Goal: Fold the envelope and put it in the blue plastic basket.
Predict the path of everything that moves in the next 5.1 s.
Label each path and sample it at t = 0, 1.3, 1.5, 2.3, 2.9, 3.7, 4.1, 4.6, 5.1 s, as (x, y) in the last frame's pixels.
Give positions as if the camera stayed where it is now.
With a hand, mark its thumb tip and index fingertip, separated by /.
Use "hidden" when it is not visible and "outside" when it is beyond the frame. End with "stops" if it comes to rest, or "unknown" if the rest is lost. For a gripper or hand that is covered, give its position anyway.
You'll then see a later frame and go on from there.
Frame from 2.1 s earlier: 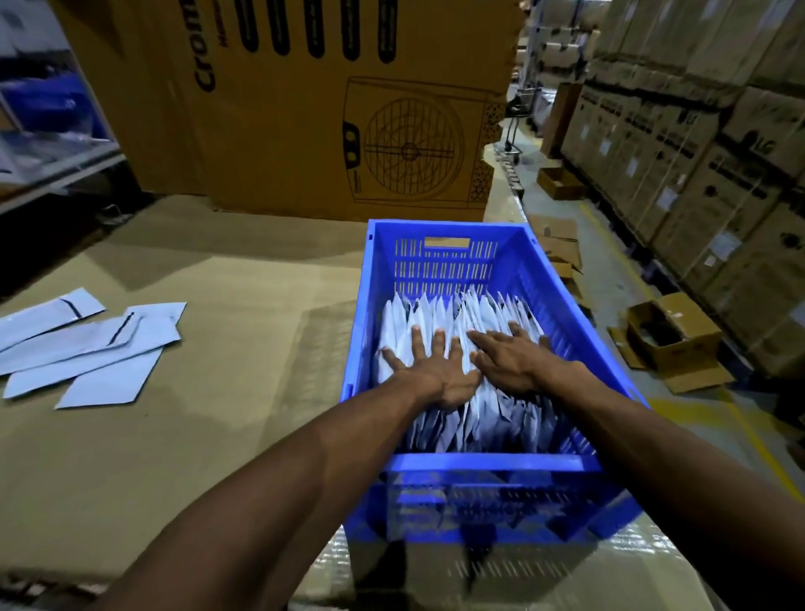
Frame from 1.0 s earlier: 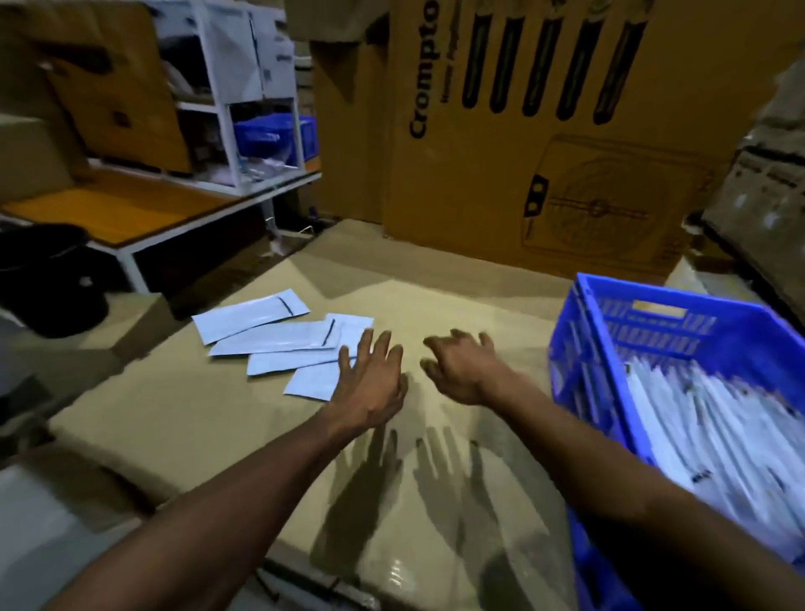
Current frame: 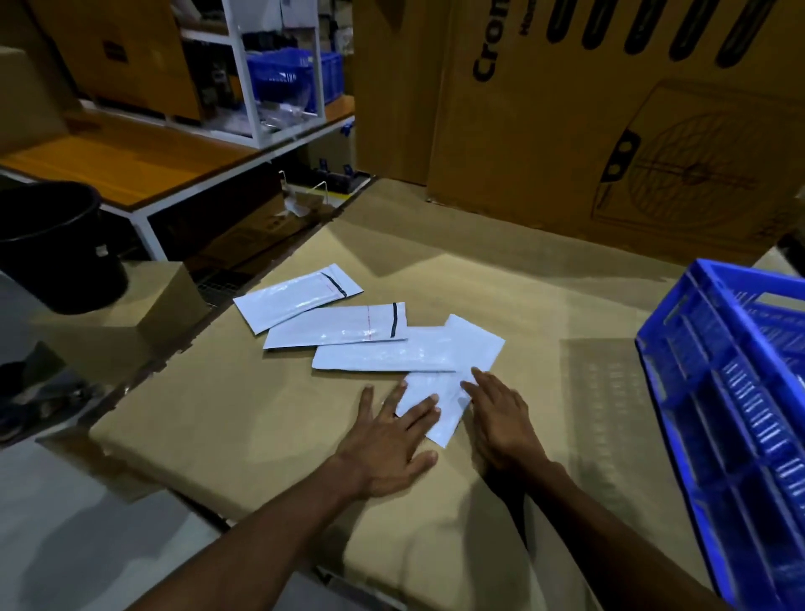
white plastic envelope: (453, 379) (467, 441) (471, 445) (465, 442) (463, 441) (470, 444) (474, 440) (489, 434) (510, 434)
left hand: (434, 451)/(436, 406) (436, 439)/(449, 421) (451, 439)/(456, 420) (422, 443)/(417, 399) (422, 445)/(413, 395) (440, 451)/(437, 405) (447, 453)/(444, 402) (448, 457)/(455, 422) (453, 438)/(459, 393)
right hand: (474, 413)/(469, 392) (488, 447)/(478, 422) (484, 437)/(478, 417) (499, 456)/(511, 420) (507, 462)/(516, 426) (458, 457)/(459, 414) (479, 486)/(484, 437) (497, 459)/(495, 455) (512, 488)/(514, 483)

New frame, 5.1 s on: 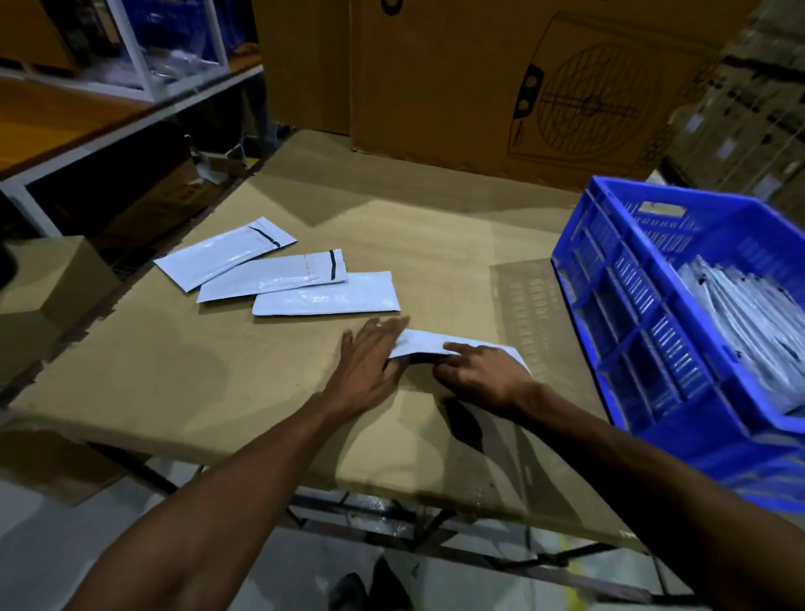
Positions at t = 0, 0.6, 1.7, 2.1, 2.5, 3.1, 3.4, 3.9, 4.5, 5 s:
white plastic envelope: (450, 346) (604, 288) outside outside outside outside outside outside hidden hidden
left hand: (400, 356)/(402, 317) (475, 382)/(461, 354) outside/(790, 314) outside/(769, 320) outside outside/(781, 347) outside/(796, 346) (790, 339)/(728, 305) (696, 243)/(675, 203) (438, 295)/(421, 282)
right hand: (455, 387)/(457, 384) (622, 278)/(590, 258) outside outside outside outside (801, 349)/(789, 325) (781, 316)/(783, 316) (732, 222)/(711, 212) (448, 293)/(446, 279)

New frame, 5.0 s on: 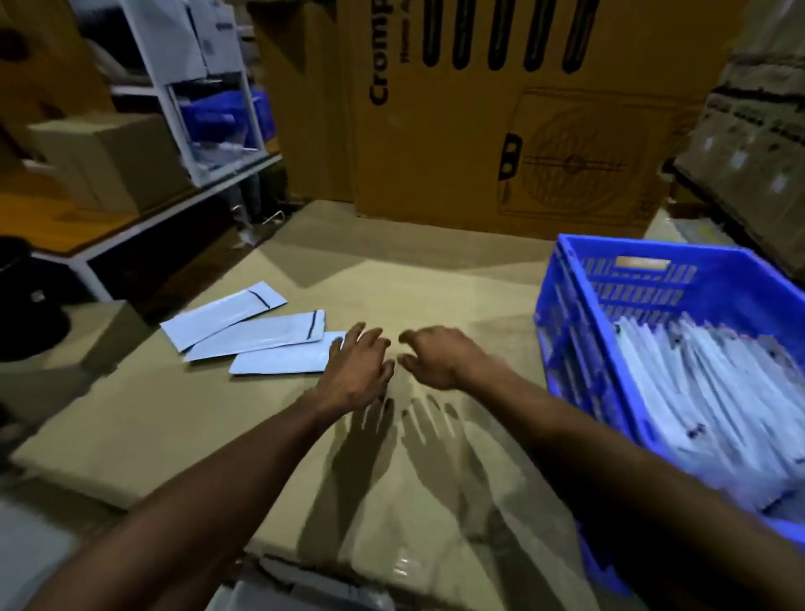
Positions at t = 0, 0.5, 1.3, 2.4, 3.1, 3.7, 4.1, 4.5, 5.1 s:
white plastic envelope: (294, 357) (321, 362) (373, 407) (387, 416) stops
left hand: (393, 357)/(385, 343) (351, 394)/(341, 366) (363, 411)/(356, 388) (357, 414)/(363, 392) (342, 415)/(347, 387) (336, 416)/(339, 386) (340, 412)/(333, 392) (359, 414)/(364, 390) (344, 417)/(343, 384)
right hand: (401, 355)/(405, 340) (360, 390)/(366, 357) (410, 427)/(410, 402) (372, 423)/(381, 392) (404, 427)/(429, 392) (368, 420)/(383, 393) (399, 415)/(413, 398) (389, 425)/(398, 395) (374, 424)/(383, 388)

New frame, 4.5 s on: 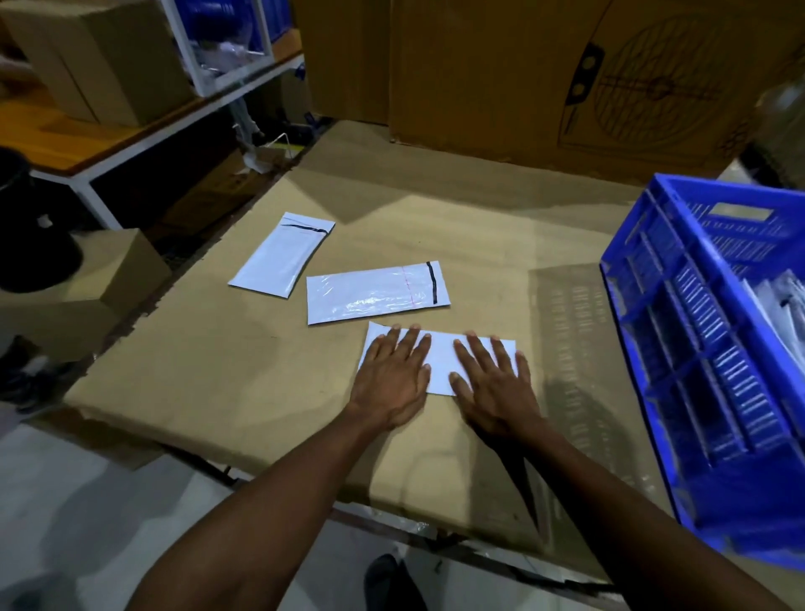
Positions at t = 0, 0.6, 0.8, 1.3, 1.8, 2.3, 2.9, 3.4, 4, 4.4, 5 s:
white plastic envelope: (439, 363) (436, 361) (437, 361) (447, 352) (451, 345) (480, 374) (453, 388) (453, 391) (448, 391) (457, 392) (484, 369)
left hand: (426, 364)/(423, 338) (409, 367)/(402, 332) (408, 365)/(404, 331) (416, 381)/(412, 351) (399, 364)/(395, 313) (416, 387)/(404, 317) (415, 377)/(414, 348) (416, 382)/(413, 344) (437, 398)/(431, 377) (438, 395)/(426, 355) (432, 398)/(437, 369)
right hand: (456, 377)/(460, 345) (443, 375)/(447, 338) (455, 389)/(471, 338) (473, 381)/(466, 366) (464, 383)/(449, 376) (492, 354)/(471, 353) (423, 396)/(423, 373) (471, 410)/(476, 368) (454, 402)/(449, 370) (466, 413)/(476, 366) (507, 386)/(505, 384)

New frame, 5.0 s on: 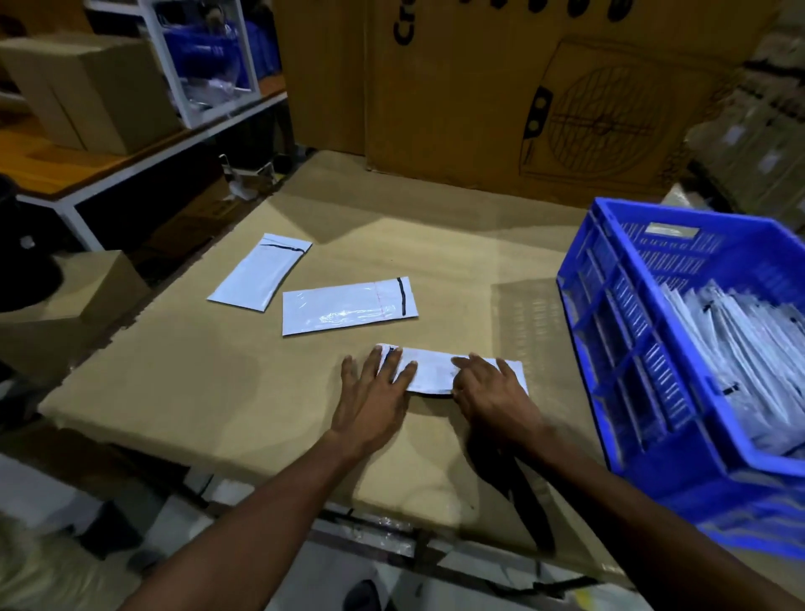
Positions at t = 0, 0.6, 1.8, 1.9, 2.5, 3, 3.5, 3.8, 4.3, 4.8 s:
white plastic envelope: (447, 374) (461, 349) outside outside outside outside outside outside outside hidden
left hand: (399, 404)/(404, 377) (411, 378)/(390, 329) (779, 335)/(752, 294) (794, 371)/(765, 321) outside outside outside outside/(780, 396) (788, 381)/(766, 349) (706, 276)/(698, 229)
right hand: (466, 389)/(465, 387) (468, 376)/(459, 367) outside outside outside outside outside outside outside (724, 259)/(718, 246)

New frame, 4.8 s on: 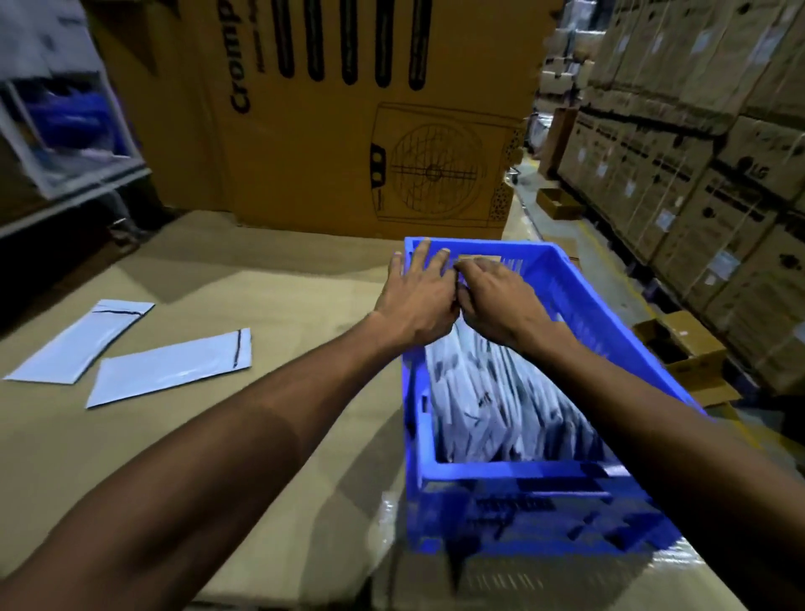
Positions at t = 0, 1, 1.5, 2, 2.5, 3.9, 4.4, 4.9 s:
white plastic envelope: (172, 367) (173, 364) (216, 401) (218, 413) (219, 413) (220, 415) (230, 414) (218, 412)
left hand: (457, 301)/(451, 260) (186, 366)/(180, 340) (226, 406)/(229, 395) (220, 420)/(234, 403) (220, 418)/(229, 393) (201, 425)/(215, 406) (206, 420)/(214, 395) (191, 422)/(199, 389)
right hand: (462, 285)/(462, 274) (230, 384)/(236, 362) (232, 394)/(251, 386) (248, 417)/(250, 401) (231, 423)/(241, 397) (221, 415)/(238, 403) (255, 422)/(272, 396) (228, 440)/(253, 390)

